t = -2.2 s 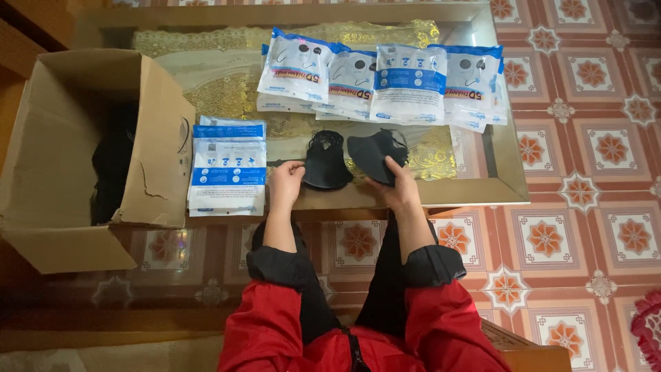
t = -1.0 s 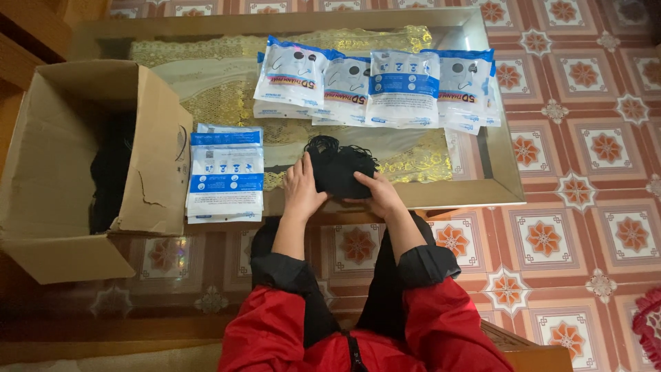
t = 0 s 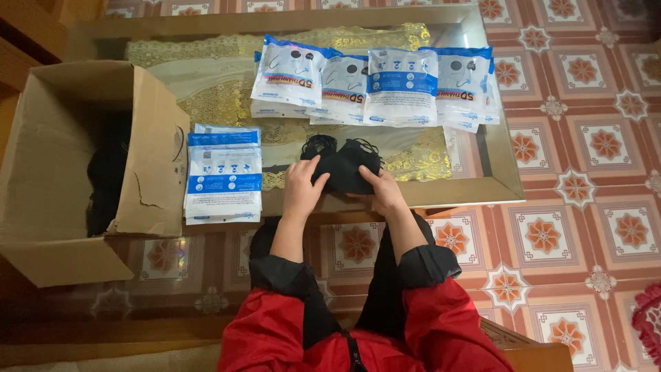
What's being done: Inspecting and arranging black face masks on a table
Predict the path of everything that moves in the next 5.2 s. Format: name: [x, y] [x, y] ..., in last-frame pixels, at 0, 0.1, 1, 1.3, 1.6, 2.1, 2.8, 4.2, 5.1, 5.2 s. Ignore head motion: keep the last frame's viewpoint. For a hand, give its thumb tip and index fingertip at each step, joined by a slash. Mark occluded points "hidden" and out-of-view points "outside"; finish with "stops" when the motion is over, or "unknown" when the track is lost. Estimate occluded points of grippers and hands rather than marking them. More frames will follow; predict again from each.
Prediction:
bunch of black face masks: [351, 168] [351, 169] [373, 158] [368, 159] [366, 160] [347, 169] [352, 166] [369, 158] [350, 172] [348, 173]
black face mask: hidden hidden hidden hidden hidden hidden [345, 166] [319, 164] stops
left hand: [329, 175]/[320, 157] [327, 176]/[319, 156] [300, 168]/[299, 165] [297, 171]/[297, 167] [294, 172]/[289, 167] [328, 191]/[300, 153] [318, 167]/[309, 151] [296, 173]/[295, 167] [301, 181]/[290, 166] [313, 188]/[296, 158]
right hand: [357, 165]/[355, 164] [357, 166]/[355, 166] [383, 156]/[383, 156] [381, 158]/[380, 157] [377, 158]/[376, 156] [355, 167]/[354, 165] [362, 160]/[357, 161] [384, 155]/[380, 155] [362, 166]/[358, 165] [361, 167]/[358, 163]

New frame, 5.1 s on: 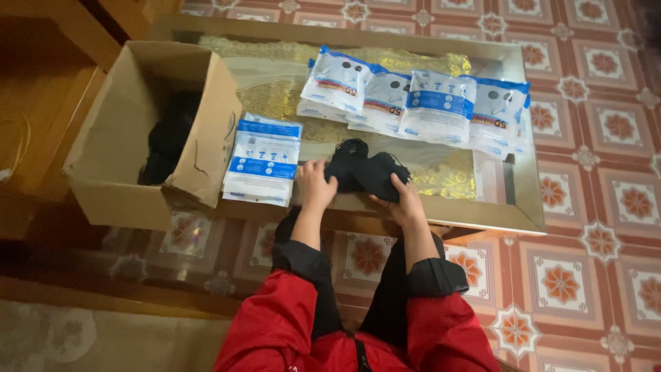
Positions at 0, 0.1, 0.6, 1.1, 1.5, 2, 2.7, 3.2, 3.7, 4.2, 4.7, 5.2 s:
bunch of black face masks: [380, 176] [378, 176] [373, 180] [385, 189] [374, 210] [383, 238] [382, 248] [384, 221] [409, 164] [384, 158] [371, 174] [379, 174]
black face mask: hidden hidden hidden hidden hidden hidden [373, 241] [362, 217] [352, 163] [348, 169] hidden hidden
left hand: [332, 178]/[325, 162] [343, 185]/[332, 155] [349, 194]/[331, 161] [350, 196]/[323, 166] [345, 204]/[340, 193] [359, 238]/[351, 220] [352, 237]/[349, 231] [332, 215]/[333, 212] [331, 166]/[328, 164] [328, 175]/[319, 165] [350, 195]/[335, 158] [343, 166]/[339, 157]
right hand: [393, 171]/[389, 171] [391, 172]/[388, 170] [381, 176]/[379, 173] [403, 189]/[396, 189] [389, 206]/[386, 204] [393, 236]/[388, 231] [391, 246]/[385, 243] [394, 218]/[391, 213] [422, 167]/[420, 167] [396, 155]/[393, 155] [380, 171]/[378, 169] [393, 171]/[388, 172]

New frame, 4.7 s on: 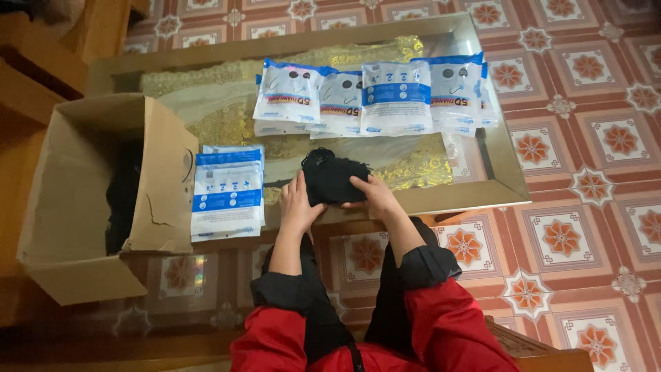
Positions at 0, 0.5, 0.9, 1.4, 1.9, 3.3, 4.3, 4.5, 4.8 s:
bunch of black face masks: [341, 180] [348, 178] [348, 180] [357, 177] [367, 163] [347, 180] [372, 165] [369, 166] [365, 167]
black face mask: hidden hidden [341, 180] [335, 180] [322, 178] [317, 168] hidden hidden hidden
left hand: [324, 206]/[301, 172] [309, 180]/[304, 171] [322, 188]/[314, 177] [309, 188]/[308, 183] [297, 191]/[296, 187] [325, 187]/[317, 174] [299, 185]/[298, 183] [299, 189]/[299, 184] [297, 191]/[296, 183]
right hand: [349, 175]/[348, 173] [361, 173]/[357, 174] [354, 177]/[353, 178] [365, 169]/[362, 173] [383, 161]/[380, 163] [356, 175]/[352, 177] [386, 161]/[382, 163] stops

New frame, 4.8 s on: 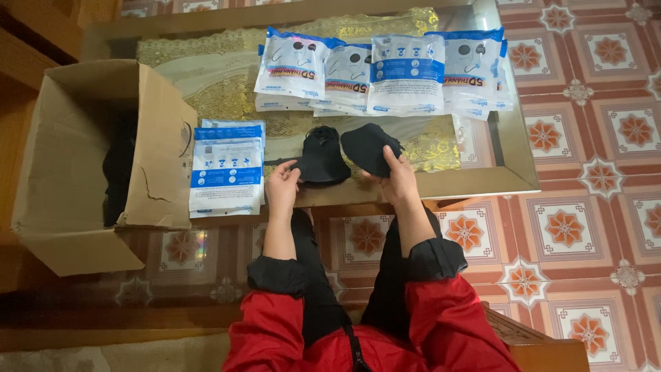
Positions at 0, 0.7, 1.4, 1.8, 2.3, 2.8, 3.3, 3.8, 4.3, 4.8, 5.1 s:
bunch of black face masks: [369, 149] [349, 162] [351, 164] [370, 154] [373, 148] [368, 150] [348, 162] [347, 163] [353, 161] [371, 151] [372, 150]
black face mask: hidden hidden [343, 162] [329, 154] [321, 157] [321, 158] hidden hidden hidden hidden hidden
black face mask: hidden hidden hidden hidden hidden hidden hidden hidden [340, 161] [316, 148] [320, 156]
left hand: [297, 170]/[296, 162] [323, 167]/[315, 155] [321, 168]/[319, 161] [304, 163]/[302, 160] [300, 169]/[297, 162] [296, 173]/[292, 165] [314, 164]/[308, 155] [323, 169]/[316, 155] [315, 167]/[315, 167] [297, 161]/[293, 157] [301, 172]/[297, 163]
right hand: [386, 144]/[381, 146] [363, 151]/[356, 158] [364, 152]/[358, 158] [377, 149]/[371, 152] [391, 144]/[386, 146] [386, 146]/[379, 149] [364, 152]/[357, 160] [360, 155]/[353, 160] [366, 152]/[360, 156] [386, 149]/[379, 151] [389, 146]/[384, 148]

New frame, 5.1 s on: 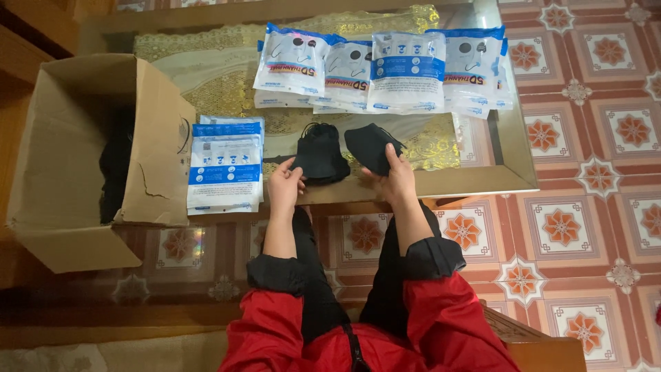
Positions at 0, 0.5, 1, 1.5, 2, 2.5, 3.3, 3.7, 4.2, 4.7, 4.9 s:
bunch of black face masks: [372, 148] [367, 149] [348, 159] [347, 160] [349, 161] [361, 157] [367, 148] [360, 152] [345, 161] stops
black face mask: hidden hidden hidden hidden [343, 161] [333, 157] [318, 156] [317, 157] hidden hidden hidden
left hand: [300, 169]/[296, 161] [295, 171]/[292, 160] [313, 162]/[307, 150] [321, 166]/[313, 151] [324, 167]/[321, 159] [307, 162]/[307, 157] [294, 170]/[291, 162] [293, 167]/[287, 160] [319, 164]/[314, 154] [323, 168]/[317, 159] [325, 169]/[321, 164]
right hand: [389, 144]/[383, 147] [388, 142]/[379, 147] [367, 148]/[357, 155] [362, 150]/[352, 156] [360, 151]/[351, 158] [372, 151]/[365, 154] [387, 143]/[381, 145] [381, 144]/[371, 147] [362, 150]/[353, 156] stops

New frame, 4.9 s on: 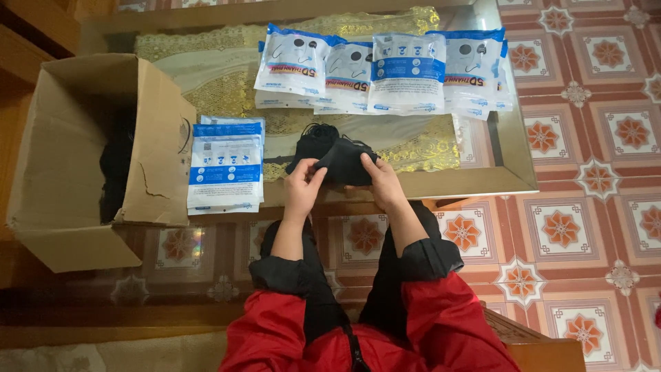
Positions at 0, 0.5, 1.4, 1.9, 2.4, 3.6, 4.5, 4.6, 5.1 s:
bunch of black face masks: [349, 162] [354, 163] [369, 146] [357, 153] [346, 162] [370, 152] [363, 151] [362, 152] [345, 161]
black face mask: [342, 162] [337, 160] [317, 154] [315, 159] hidden hidden hidden hidden hidden
black face mask: hidden hidden hidden hidden hidden [327, 157] [316, 157] [315, 157] [308, 150]
left hand: [325, 169]/[321, 165] [314, 167]/[311, 163] [297, 171]/[292, 161] [294, 170]/[286, 161] [316, 166]/[311, 155] [302, 165]/[302, 162] [293, 173]/[286, 160] [294, 174]/[289, 161] [310, 163]/[306, 154]
right hand: [361, 152]/[353, 157] [362, 154]/[358, 156] [386, 146]/[385, 147] [370, 151]/[368, 150] [352, 159]/[352, 156] [378, 149]/[374, 149] [380, 149]/[376, 149] [380, 147]/[375, 149] [365, 151]/[358, 155]

